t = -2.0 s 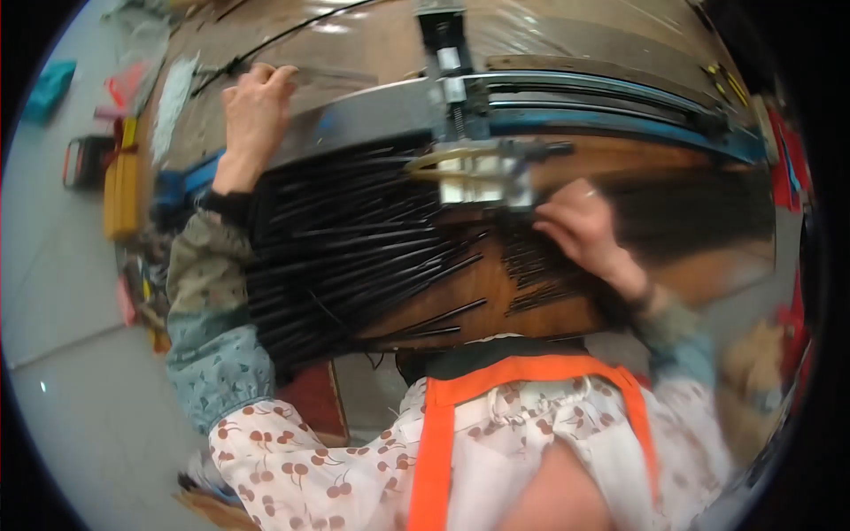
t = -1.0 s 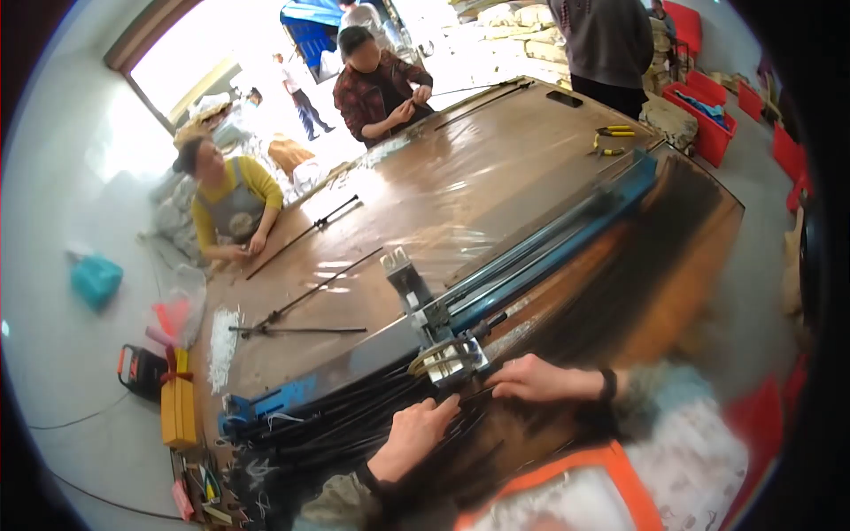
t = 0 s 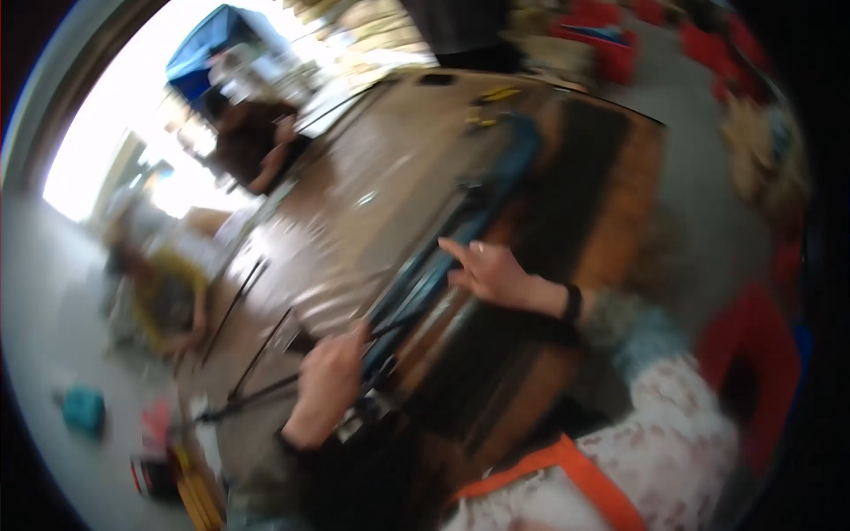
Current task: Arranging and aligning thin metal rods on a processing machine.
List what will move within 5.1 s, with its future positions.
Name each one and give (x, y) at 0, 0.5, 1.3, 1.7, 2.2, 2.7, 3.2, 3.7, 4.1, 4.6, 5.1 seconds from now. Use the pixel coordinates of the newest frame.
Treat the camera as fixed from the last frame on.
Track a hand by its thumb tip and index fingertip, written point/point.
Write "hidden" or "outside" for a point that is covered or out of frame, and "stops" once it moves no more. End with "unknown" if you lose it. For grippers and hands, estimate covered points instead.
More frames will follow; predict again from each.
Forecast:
black umbrella shaft: (312, 372) (255, 430) (202, 449) (228, 475) (249, 448) (268, 438) (286, 439) (285, 425) (262, 398) (254, 434) (254, 434)
black umbrella shaft: hidden hidden hidden hidden hidden hidden hidden hidden hidden (338, 498) (347, 481)
long thin coil spring: (485, 246) (457, 275) (287, 279) (220, 308) (370, 292) (402, 293) hidden hidden hidden hidden hidden
left hand: (342, 357)/(352, 321) (314, 397)/(318, 369) (205, 450)/(195, 437) (232, 478)/(221, 465) (265, 437)/(262, 425) (314, 390)/(312, 392) (315, 398)/(314, 403) (316, 397)/(312, 403) (291, 373)/(290, 370) (372, 475)/(362, 476) (370, 464)/(367, 447)
right hand: (458, 283)/(445, 244) (424, 315)/(404, 305) (319, 355)/(315, 350) (295, 380)/(295, 375) (425, 238)/(417, 239) (451, 214)/(450, 212) (423, 307)/(407, 303) (417, 369)/(403, 364) (460, 403)/(432, 383) (454, 405)/(449, 403) (430, 395)/(429, 390)

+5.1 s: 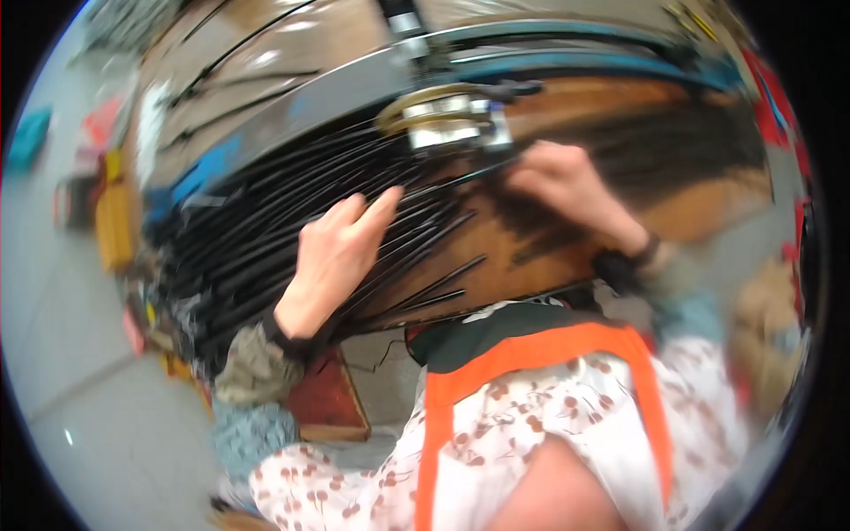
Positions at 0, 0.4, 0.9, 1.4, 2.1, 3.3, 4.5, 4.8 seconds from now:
black umbrella shaft: (339, 228) (353, 219) (346, 205) (380, 172) outside (378, 44) (136, 125) (156, 177)
long thin coil spring: (624, 143) (643, 150) (650, 136) (694, 136) (689, 104) (676, 109) outside outside
left hand: (384, 216)/(400, 190) (410, 211)/(434, 172) (445, 194)/(474, 161) (484, 163)/(530, 124) (485, 4)/outside (468, 53)/(498, 35) (136, 140)/(128, 120) (156, 184)/(148, 170)
right hand: (524, 176)/(522, 168) (561, 152)/(549, 151) (574, 163)/(564, 130) (617, 133)/(613, 104) (650, 83)/(659, 53) (623, 96)/(625, 83) (362, 23)/(366, 23) (347, 74)/(357, 66)

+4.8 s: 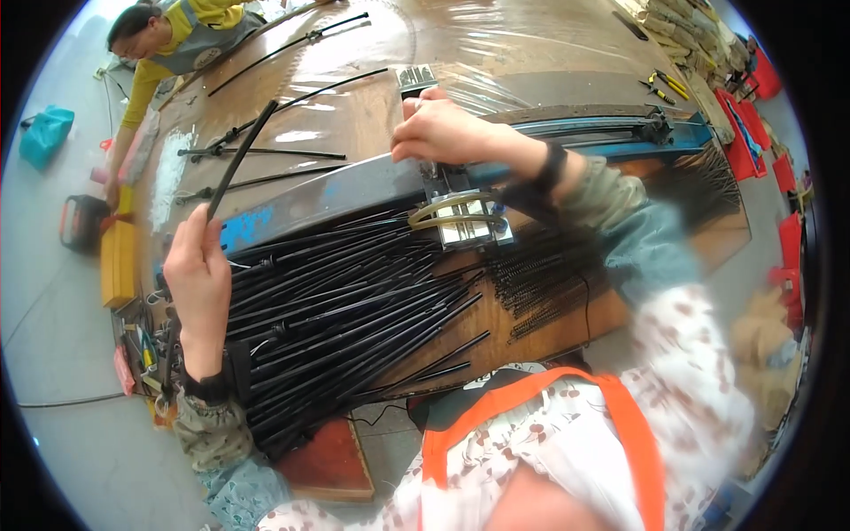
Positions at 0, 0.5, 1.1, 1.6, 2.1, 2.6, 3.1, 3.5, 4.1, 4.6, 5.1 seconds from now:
black umbrella shaft: (210, 215) (278, 182) (307, 181) (326, 189) (333, 177) (290, 127) (287, 155) stops
black umbrella shaft: hidden hidden hidden hidden hidden hidden (330, 309) (341, 307) (387, 294) (545, 108) (567, 113)
long thin coil spring: (385, 7) (535, 112) (531, 134) hidden hidden hidden hidden hidden hidden hidden hidden
long thin coil spring: hidden hidden hidden hidden hidden hidden hidden (633, 217) (653, 223) (665, 174) (699, 167)
left hand: (213, 220)/(207, 203) (340, 159)/(338, 156) (401, 154)/(391, 163) (402, 161)/(393, 159) (390, 161)/(380, 165) (295, 146)/(299, 134) (394, 286)/(384, 281) (420, 289)/(428, 273) (482, 280)/(492, 254) (552, 129)/(578, 112) (585, 132)/(597, 125)
right hand: (400, 156)/(406, 150) (623, 109)/(622, 109) (629, 119)/(633, 119) (587, 165)/(582, 148) (522, 202)/(519, 186) (525, 266)/(520, 243) (524, 237)/(525, 230) (512, 250)/(510, 242) (535, 263)/(537, 239) (643, 165)/(651, 140) (701, 157)/(708, 156)

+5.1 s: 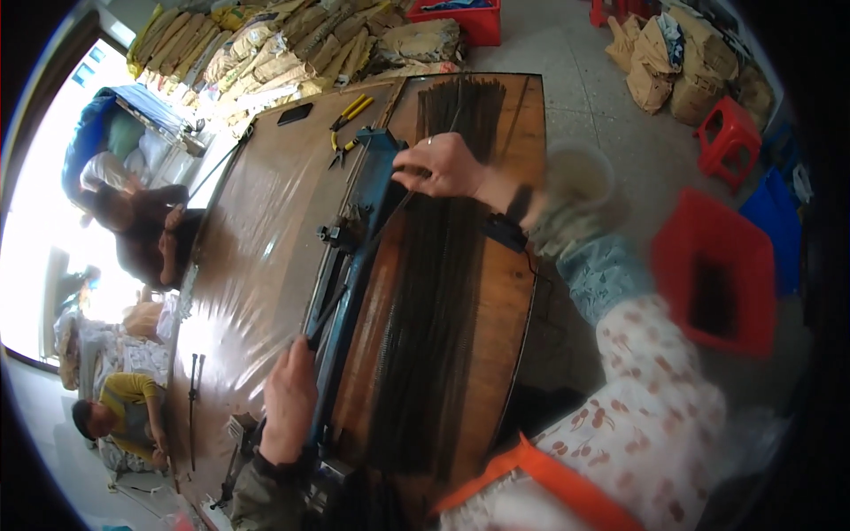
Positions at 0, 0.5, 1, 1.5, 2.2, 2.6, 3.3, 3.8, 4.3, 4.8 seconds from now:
black umbrella shaft: (290, 374) (287, 392) (272, 428) (259, 481) outside outside (278, 499) (283, 493) (280, 487) (283, 478)
long thin coil spring: (409, 192) (412, 206) (396, 257) (363, 320) (190, 389) (219, 417) (331, 330) hidden hidden hidden
left hand: (313, 356)/(312, 339) (311, 374)/(310, 353) (301, 394)/(298, 369) (289, 446)/(281, 424) outside outside (291, 447)/(292, 449) (293, 445)/(291, 442) (291, 447)/(291, 452) (293, 453)/(290, 456)
right hand: (400, 183)/(401, 172) (398, 206)/(397, 202) (374, 324)/(349, 292) (340, 354)/(322, 352) (278, 448)/(275, 441) (283, 405)/(282, 402) (343, 237)/(342, 233) (344, 266)/(336, 266) (360, 391)/(341, 386) (411, 423)/(368, 413)

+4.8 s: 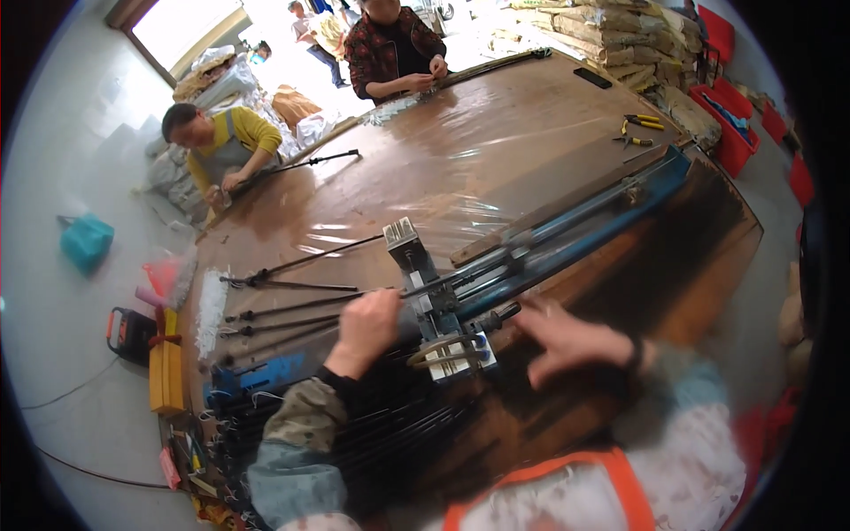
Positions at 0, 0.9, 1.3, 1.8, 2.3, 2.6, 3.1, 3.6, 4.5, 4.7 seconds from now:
black umbrella shaft: hidden (332, 420) (408, 413) (400, 425) (404, 337) (436, 277) (460, 258) (351, 292) (356, 313) (367, 325)
long thin coil spring: hidden hidden (606, 298) (609, 274) (597, 271) (620, 244) (623, 243) (583, 252) (532, 264) (555, 288)
left hand: (390, 302)/(384, 303) (386, 401)/(370, 404) (490, 377)/(469, 388) (446, 397)/(455, 382) (459, 329)/(478, 305) (481, 273)/(503, 251) (487, 264)/(509, 242) (406, 287)/(426, 266) (366, 320)/(386, 293) (372, 319)/(398, 295)
right hand: (529, 369)/(507, 330) (518, 362)/(519, 358) (510, 373)/(503, 361) (497, 377)/(486, 361) (561, 294)/(561, 261) (600, 250)/(602, 227) (598, 241)/(602, 222) (557, 264)/(554, 247) (501, 287)/(502, 263) (486, 295)/(482, 274)

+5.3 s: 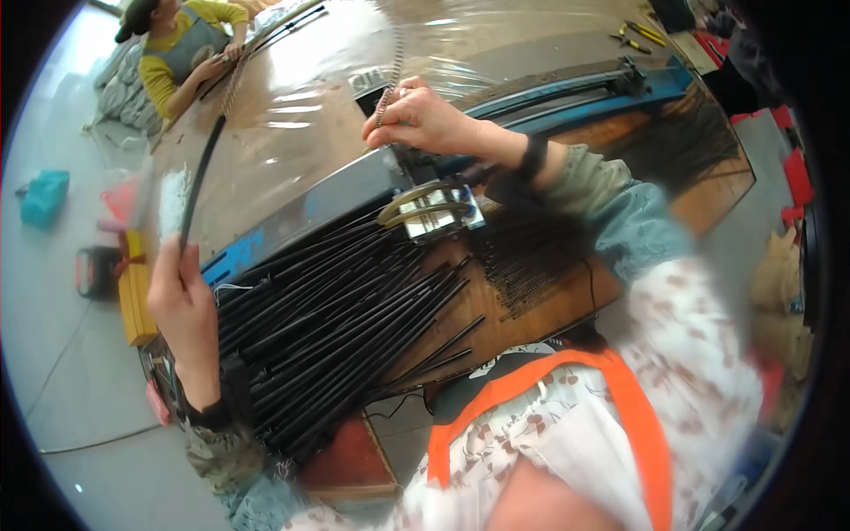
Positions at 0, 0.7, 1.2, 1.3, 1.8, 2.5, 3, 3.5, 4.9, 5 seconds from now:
black umbrella shaft: (182, 246) (276, 216) (301, 201) (303, 197) (291, 216) (277, 186) (257, 163) (257, 163) hidden hidden
black umbrella shaft: hidden hidden hidden hidden hidden hidden (310, 322) (372, 299) (473, 108) (463, 108)
long thin coil spring: (396, 33) (488, 100) (486, 112) (489, 108) hidden hidden hidden hidden hidden hidden
long thin coil spring: hidden hidden hidden hidden hidden hidden hidden (596, 197) (642, 134) (644, 122)
left hand: (187, 246)/(180, 232) (291, 202)/(288, 193) (357, 164)/(351, 168) (358, 159)/(352, 164) (350, 174)/(340, 181) (302, 168)/(302, 168) (353, 306)/(340, 302) (434, 278)/(435, 263) (490, 130)/(520, 108) (490, 124)/(513, 106)
right hand: (375, 141)/(373, 136) (576, 72)/(576, 72) (589, 75)/(593, 73) (593, 74)/(597, 72) (528, 168)/(526, 145) (520, 256)/(493, 213) (506, 240)/(501, 228) (495, 252)/(496, 240) (629, 126)/(637, 109) (640, 122)/(650, 108)

